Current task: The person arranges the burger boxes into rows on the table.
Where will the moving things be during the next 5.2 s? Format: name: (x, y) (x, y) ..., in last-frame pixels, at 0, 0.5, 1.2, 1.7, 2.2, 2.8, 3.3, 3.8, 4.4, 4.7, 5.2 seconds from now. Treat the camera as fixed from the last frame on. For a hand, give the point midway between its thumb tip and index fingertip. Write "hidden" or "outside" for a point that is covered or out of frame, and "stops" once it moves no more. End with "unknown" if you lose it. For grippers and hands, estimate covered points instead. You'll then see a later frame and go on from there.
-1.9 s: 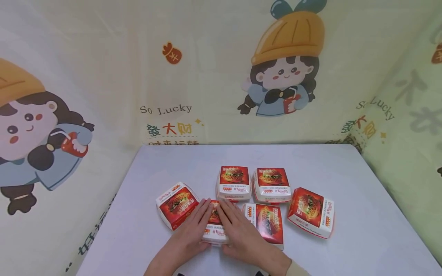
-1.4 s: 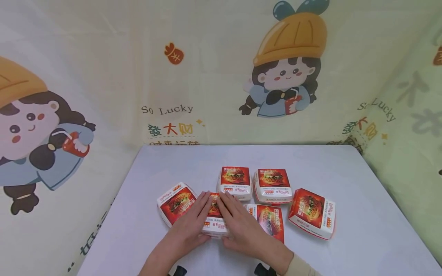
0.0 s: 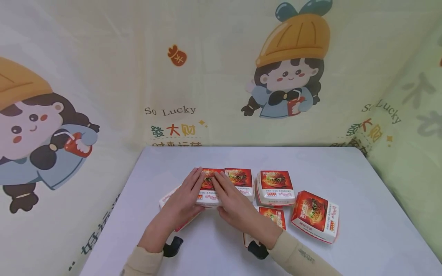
red and white burger box: (210, 188) (206, 181) (203, 172) (203, 175) (201, 179) stops
left hand: (203, 193) (198, 186) (198, 176) (198, 178) (195, 183) (198, 186) (196, 188) (196, 189) (199, 189) (204, 189) (207, 197)
right hand: (213, 196) (208, 189) (206, 180) (206, 181) (205, 187) (207, 189) (208, 191) (214, 191) (216, 191) (224, 189) (225, 197)

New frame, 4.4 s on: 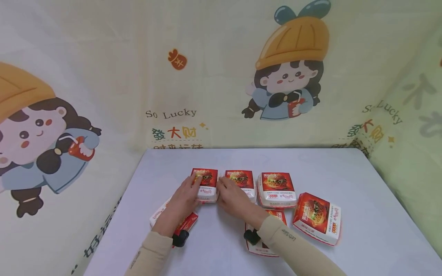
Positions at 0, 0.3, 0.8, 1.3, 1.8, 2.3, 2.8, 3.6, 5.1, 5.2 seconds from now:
red and white burger box: (175, 222) (175, 222) (175, 222) (175, 222) (175, 222) (176, 223) (176, 225) (188, 230) (191, 238) (191, 238)
left hand: (200, 191) (206, 192) (208, 199) (188, 206) (177, 209) (167, 218) (172, 232) (183, 232) (183, 239) (182, 241)
right hand: (217, 193) (225, 191) (226, 199) (215, 207) (201, 218) (192, 227) (189, 229) (191, 231) (194, 232) (195, 232)

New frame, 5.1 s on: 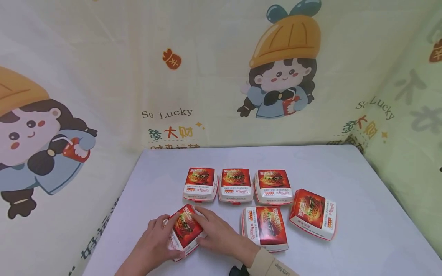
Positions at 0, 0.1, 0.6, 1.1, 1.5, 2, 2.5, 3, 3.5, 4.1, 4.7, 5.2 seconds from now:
red and white burger box: (184, 231) (184, 231) (185, 231) (189, 231) (191, 229) (193, 229) (196, 222) (196, 222) (196, 223) stops
left hand: (181, 238) (180, 240) (178, 237) (184, 235) (187, 236) (189, 236) (189, 230) (190, 230) (188, 230) (189, 232) (197, 229) (202, 226)
right hand: (192, 230) (192, 230) (191, 230) (189, 233) (188, 237) (193, 237) (194, 232) (194, 233) (193, 234) (192, 235) (204, 228) (226, 223)

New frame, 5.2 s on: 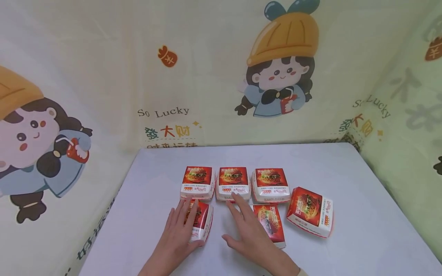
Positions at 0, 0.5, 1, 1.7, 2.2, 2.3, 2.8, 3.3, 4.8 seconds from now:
left hand: (200, 225) (224, 223) (241, 219) (252, 224) (249, 225) (248, 227) (248, 235) stops
right hand: (223, 222) (241, 222) (249, 226) (255, 229) (261, 226) (263, 225) (268, 228) (260, 233) (257, 238)

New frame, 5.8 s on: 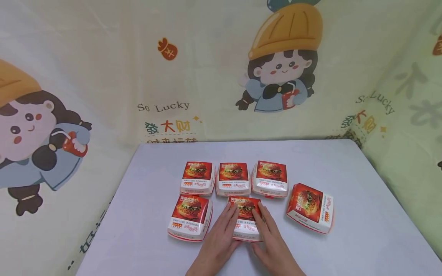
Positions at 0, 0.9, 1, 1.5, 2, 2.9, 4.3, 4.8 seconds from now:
red and white burger box: (245, 219) (236, 217) stops
left hand: (241, 228) (235, 227) (234, 227) (234, 231) (235, 229) (228, 232) (256, 223) (266, 223)
right hand: (251, 230) (242, 228) (242, 229) (241, 232) (243, 232) (243, 231) (281, 219) (305, 211)

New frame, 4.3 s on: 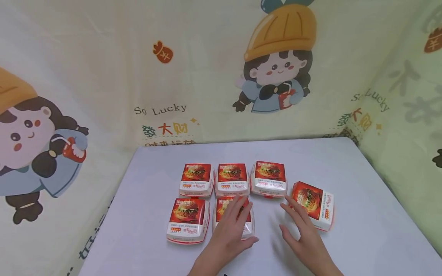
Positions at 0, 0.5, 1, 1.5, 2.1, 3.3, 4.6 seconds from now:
red and white burger box: (311, 205) (311, 205) (310, 206) (310, 206) (308, 206) (307, 218) (298, 222)
left hand: (256, 224) (266, 223) (285, 221) (301, 221) (305, 227) (311, 230) (299, 229)
right hand: (281, 219) (304, 210) (312, 208) (310, 212) (309, 215) (317, 220) (303, 231)

